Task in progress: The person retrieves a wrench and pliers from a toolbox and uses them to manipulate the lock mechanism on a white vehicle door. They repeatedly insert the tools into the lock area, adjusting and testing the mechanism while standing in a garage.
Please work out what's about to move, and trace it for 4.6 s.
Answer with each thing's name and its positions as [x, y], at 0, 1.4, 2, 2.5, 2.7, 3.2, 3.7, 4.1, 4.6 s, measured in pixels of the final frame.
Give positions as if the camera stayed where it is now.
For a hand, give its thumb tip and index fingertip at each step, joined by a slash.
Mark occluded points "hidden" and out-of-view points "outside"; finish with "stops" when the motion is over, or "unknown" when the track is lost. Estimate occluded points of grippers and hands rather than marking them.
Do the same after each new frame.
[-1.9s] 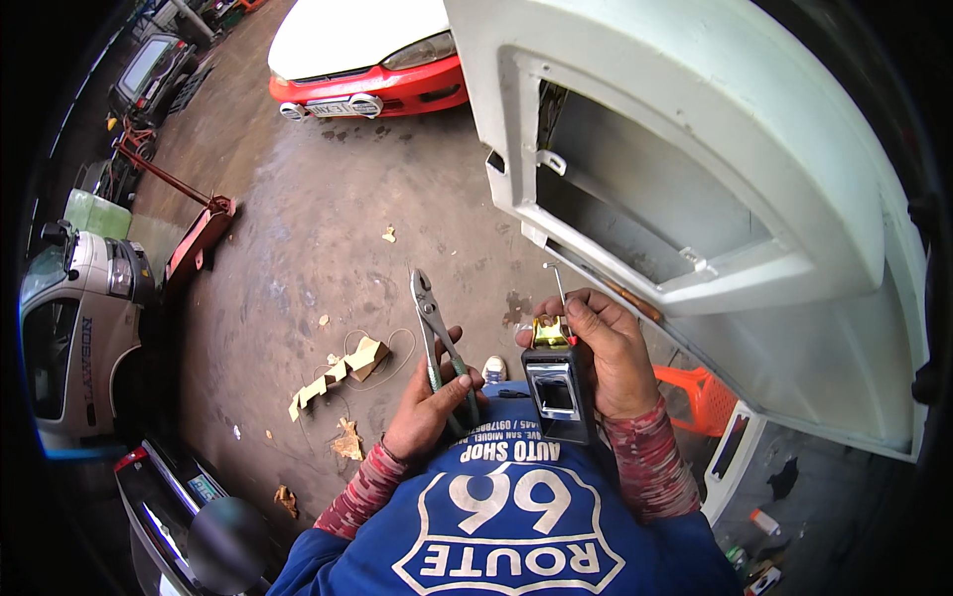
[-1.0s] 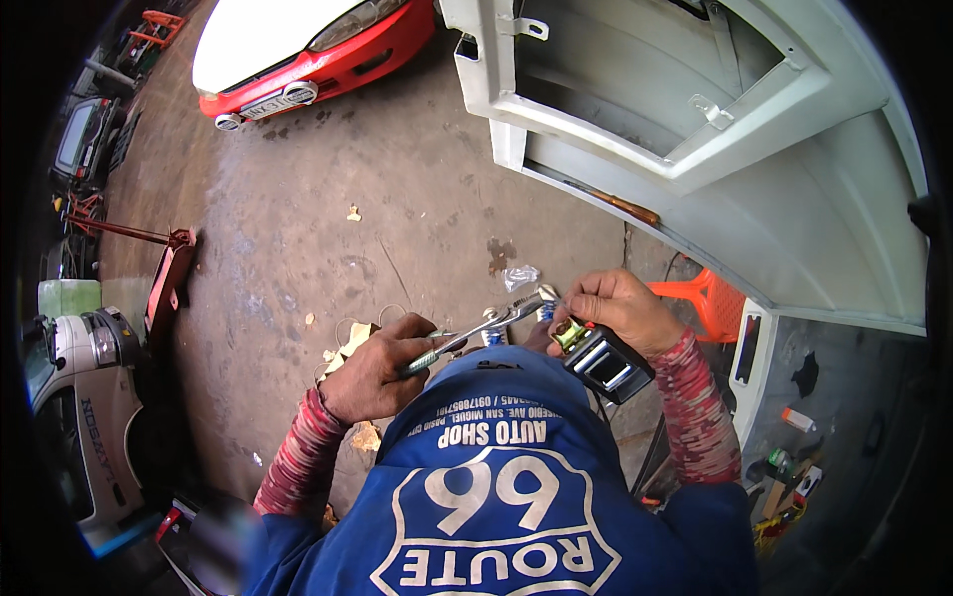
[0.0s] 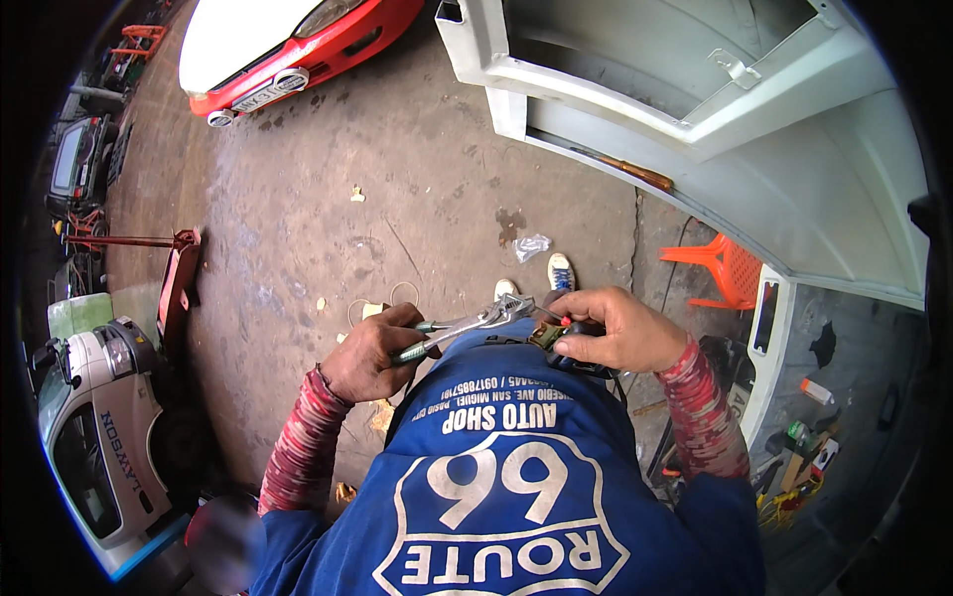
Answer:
green-handled slip-joint pliers: [465, 326] [484, 341] [491, 351] [491, 352] [493, 352] [485, 352] [483, 354] [498, 321] [588, 308]
black and chrome door handle latch: [573, 346] [588, 362] [590, 379] [595, 360] [593, 362] [583, 365] [580, 361] [604, 321] hidden
thin bent metal linkage rod: [545, 311] [571, 333] [558, 345] [570, 353] [570, 355] [557, 356] [553, 356] [570, 317] [657, 291]
left hand: [413, 362]/[431, 349] [449, 377]/[432, 369] [449, 378]/[447, 361] [449, 377]/[466, 350] [449, 375]/[463, 346] [442, 370]/[454, 342] [431, 371]/[435, 352] [460, 336]/[439, 329] [559, 328]/[543, 323]
right hand: [559, 348]/[544, 326] [604, 327]/[584, 351] [570, 358]/[571, 366] [577, 363]/[592, 360] [577, 364]/[591, 361] [567, 369]/[578, 364] [561, 366]/[569, 359] [586, 328]/[595, 322] [676, 301]/[681, 295]

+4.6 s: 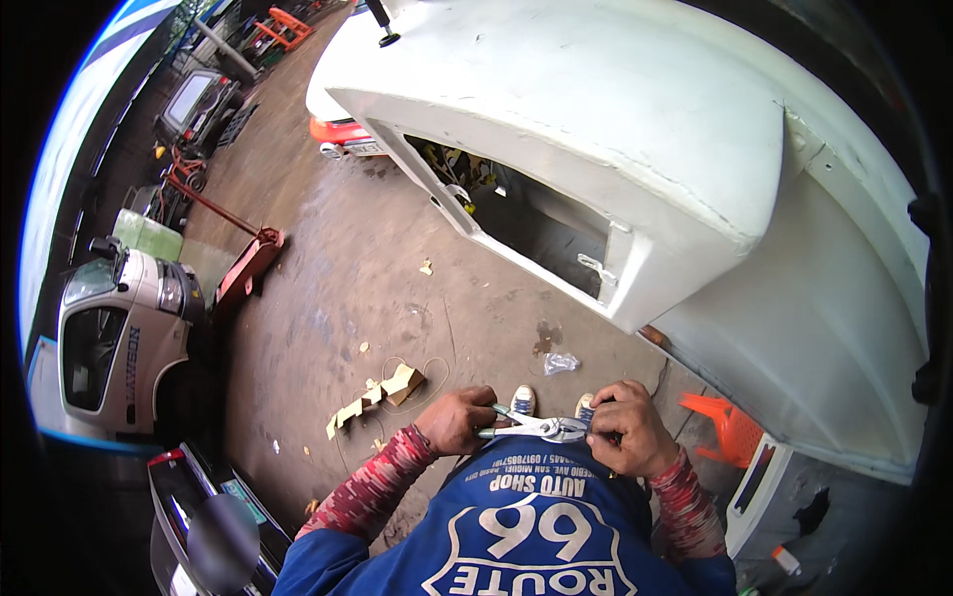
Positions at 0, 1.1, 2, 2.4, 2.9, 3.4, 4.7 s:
green-handled slip-joint pliers: [529, 426] [559, 433] [559, 434] [564, 434] [557, 417] [533, 381] [444, 415]
black and chrome door handle latch: hidden [650, 422] [652, 425] [654, 429] [653, 413] [621, 417] [492, 505]
thin bent metal linkage rod: [585, 431] [622, 424] [624, 424] [630, 429] [625, 400] [584, 402] [462, 476]
left hand: [498, 433]/[488, 425] [529, 446]/[524, 439] [524, 454]/[531, 438] [530, 451]/[526, 439] [527, 444]/[522, 432] [543, 412]/[537, 427] [443, 466]/[452, 459]
right hand: [591, 443]/[600, 439] [626, 432]/[641, 426] [629, 433]/[643, 428] [637, 435]/[648, 429] [633, 411]/[644, 411] [601, 411]/[611, 410] [473, 501]/[471, 472]

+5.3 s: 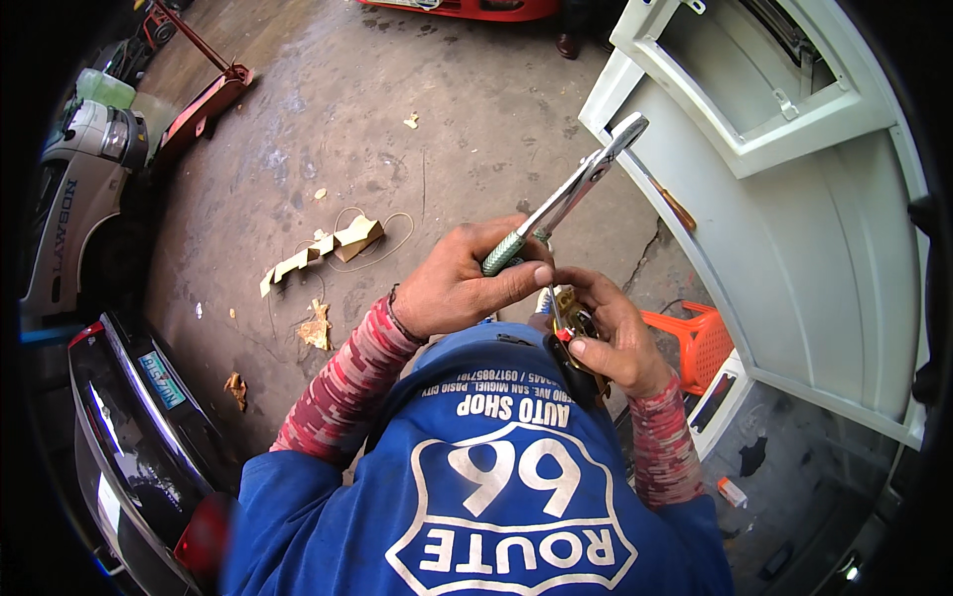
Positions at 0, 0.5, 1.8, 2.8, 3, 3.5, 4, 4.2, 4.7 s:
green-handled slip-joint pliers: [563, 197] [581, 223] [482, 227] [665, 337] [689, 353] [723, 327] [681, 297] [639, 264] [573, 222]
black and chrome door handle latch: [575, 331] [522, 338] [518, 315] [617, 366] [646, 373] [671, 383] [695, 385] [720, 308] [697, 55]
thin bent metal linkage rod: [552, 302] [536, 311] [481, 301] hidden hidden [676, 360] hidden hidden hidden
left hand: [547, 279]/[539, 276] [554, 280]/[540, 273] [460, 287]/[464, 289] [639, 356]/[625, 352] [663, 372]/[648, 368] [708, 357]/[688, 352] [663, 317]/[643, 311] [626, 287]/[601, 283] [564, 252]/[535, 261]
right hand: [572, 341]/[558, 284] [531, 332]/[522, 328] [521, 307]/[511, 304] [623, 360]/[609, 347] [643, 373]/[630, 360] [664, 389]/[660, 366] [698, 386]/[702, 369] [716, 311]/[725, 290] [691, 69]/[703, 48]

